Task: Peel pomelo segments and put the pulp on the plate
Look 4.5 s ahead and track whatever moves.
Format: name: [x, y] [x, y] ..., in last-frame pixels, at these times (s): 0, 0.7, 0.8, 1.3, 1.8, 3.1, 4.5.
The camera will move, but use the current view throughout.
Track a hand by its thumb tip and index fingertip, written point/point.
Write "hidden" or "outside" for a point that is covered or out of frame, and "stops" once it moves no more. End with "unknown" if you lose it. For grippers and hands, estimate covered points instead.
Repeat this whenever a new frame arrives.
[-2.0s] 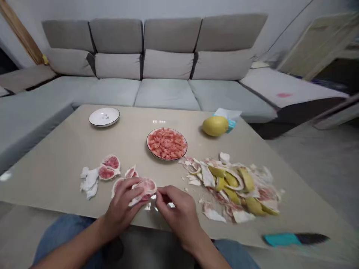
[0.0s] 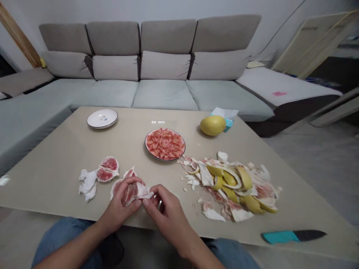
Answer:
pink pomelo chunk with white membrane: [134, 194] [137, 200] [137, 197] [137, 187] [135, 187] [138, 194] [125, 194]
left hand: [141, 200]/[141, 182] [135, 187]/[145, 183] [131, 181]/[145, 183] [130, 180]/[134, 171] [129, 178]/[132, 171] [134, 180]/[141, 185] [120, 179]/[138, 184]
right hand: [145, 198]/[146, 201] [164, 185]/[160, 192] [175, 179]/[169, 179] [174, 177]/[169, 176] [150, 201]/[144, 191] [141, 209]/[142, 217] [161, 191]/[155, 181]

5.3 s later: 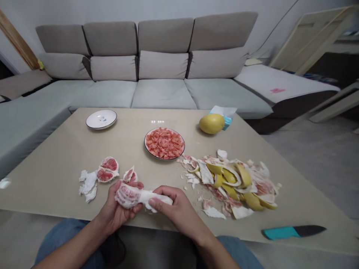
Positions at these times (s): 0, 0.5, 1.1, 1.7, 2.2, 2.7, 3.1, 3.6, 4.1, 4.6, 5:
pink pomelo chunk with white membrane: [128, 196] [126, 190] [137, 192] [139, 186] [138, 187] [137, 187] [134, 182] [140, 186] [140, 195] [140, 195] [130, 188]
long white pith strip: [156, 199] [169, 177] hidden hidden hidden hidden hidden hidden hidden hidden hidden
left hand: [124, 179]/[139, 184] [121, 174]/[138, 179] [129, 185]/[138, 174] [139, 192]/[136, 170] [138, 190]/[137, 175] [143, 190]/[137, 183] [138, 186]/[131, 179] [141, 188]/[139, 182] [140, 184]/[151, 190] [135, 187]/[145, 187] [133, 190]/[134, 177]
right hand: [149, 198]/[151, 204] [172, 177]/[166, 173] [187, 166]/[184, 169] [150, 197]/[143, 190] [151, 195]/[146, 193] [147, 193]/[144, 195] [143, 193]/[140, 188] [153, 188]/[149, 189] [149, 196]/[145, 198] [153, 184]/[152, 196] [143, 194]/[135, 187]

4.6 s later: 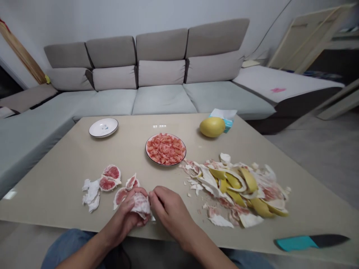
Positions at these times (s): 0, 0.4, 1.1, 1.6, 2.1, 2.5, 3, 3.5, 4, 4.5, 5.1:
pink pomelo chunk with white membrane: [141, 204] [132, 197] [151, 202] [137, 189] [130, 224] [152, 204] [152, 187] [150, 189] [137, 191] [144, 192] [135, 191]
left hand: [136, 196]/[146, 196] [134, 199]/[135, 185] [158, 205]/[154, 190] [144, 197]/[137, 179] [133, 244]/[133, 199] [145, 195]/[150, 186] [148, 186]/[153, 175] [141, 187]/[152, 179] [126, 186]/[147, 176] [135, 191]/[150, 177] [147, 202]/[142, 176]
right hand: [154, 193]/[154, 204] [145, 203]/[136, 196] [166, 209]/[159, 209] [149, 191]/[144, 187] [149, 212]/[151, 217] [161, 207]/[162, 209] [164, 200]/[170, 198] [173, 176]/[179, 192] [189, 177]/[185, 185] [198, 172]/[195, 168] [151, 202]/[146, 206]

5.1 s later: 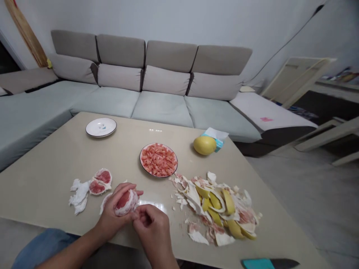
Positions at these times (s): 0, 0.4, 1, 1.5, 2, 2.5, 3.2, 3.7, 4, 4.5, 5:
pink pomelo chunk with white membrane: [126, 202] [123, 199] [127, 201] [126, 200] [125, 200] [129, 204] [128, 203] [130, 209] [136, 211] [134, 214] [134, 217]
left hand: [136, 214]/[135, 187] [123, 208]/[128, 186] [122, 195]/[132, 187] [120, 194]/[130, 185] [128, 201]/[130, 187] [124, 191]/[135, 190] [124, 187]/[136, 188] [129, 190]/[140, 194] [137, 205]/[141, 197] [134, 194]/[144, 206] [133, 193]/[145, 205]
right hand: [139, 213]/[134, 217] [132, 210]/[127, 210] [144, 207]/[140, 211] [139, 207]/[135, 216] [136, 211]/[128, 210] [141, 212]/[138, 213] [138, 205]/[135, 199] [178, 193]/[171, 184] [189, 186]/[184, 185] [194, 191]/[189, 181] [187, 188]/[183, 182]

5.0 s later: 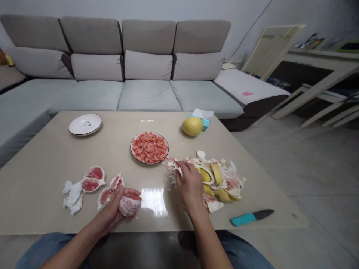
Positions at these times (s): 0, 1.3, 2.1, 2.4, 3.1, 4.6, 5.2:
pink pomelo chunk with white membrane: [130, 205] [133, 200] [131, 199] [129, 200] [128, 205] [130, 195] [126, 195]
left hand: [125, 184]/[139, 192] [138, 211]/[136, 201] [134, 206]/[137, 197] [135, 205]/[137, 186] [135, 213]/[134, 195] [121, 190]/[127, 179] [127, 193]/[127, 175]
right hand: [177, 169]/[174, 164] [142, 213]/[138, 207] [136, 212]/[133, 204] [137, 209]/[134, 209] [140, 214]/[135, 214] [138, 183]/[133, 192] [137, 189]/[138, 189]

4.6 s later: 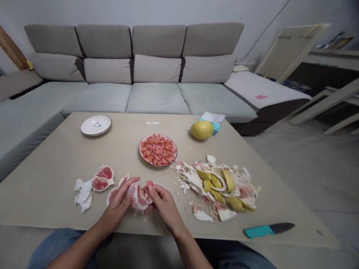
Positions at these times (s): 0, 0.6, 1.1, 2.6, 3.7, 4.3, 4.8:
pink pomelo chunk with white membrane: [140, 197] [136, 196] [123, 185] [129, 189] [134, 194] [132, 194] [130, 192]
left hand: [131, 191]/[136, 180] [137, 194]/[137, 176] [101, 169]/[101, 163] [130, 202]/[133, 178] [133, 205]/[138, 184] [129, 196]/[136, 181] [129, 197]/[135, 179]
right hand: [149, 185]/[143, 193] [147, 191]/[147, 190] [129, 190]/[122, 180] [130, 199]/[131, 190] [138, 201]/[136, 182] [136, 204]/[136, 179] [134, 205]/[133, 177]

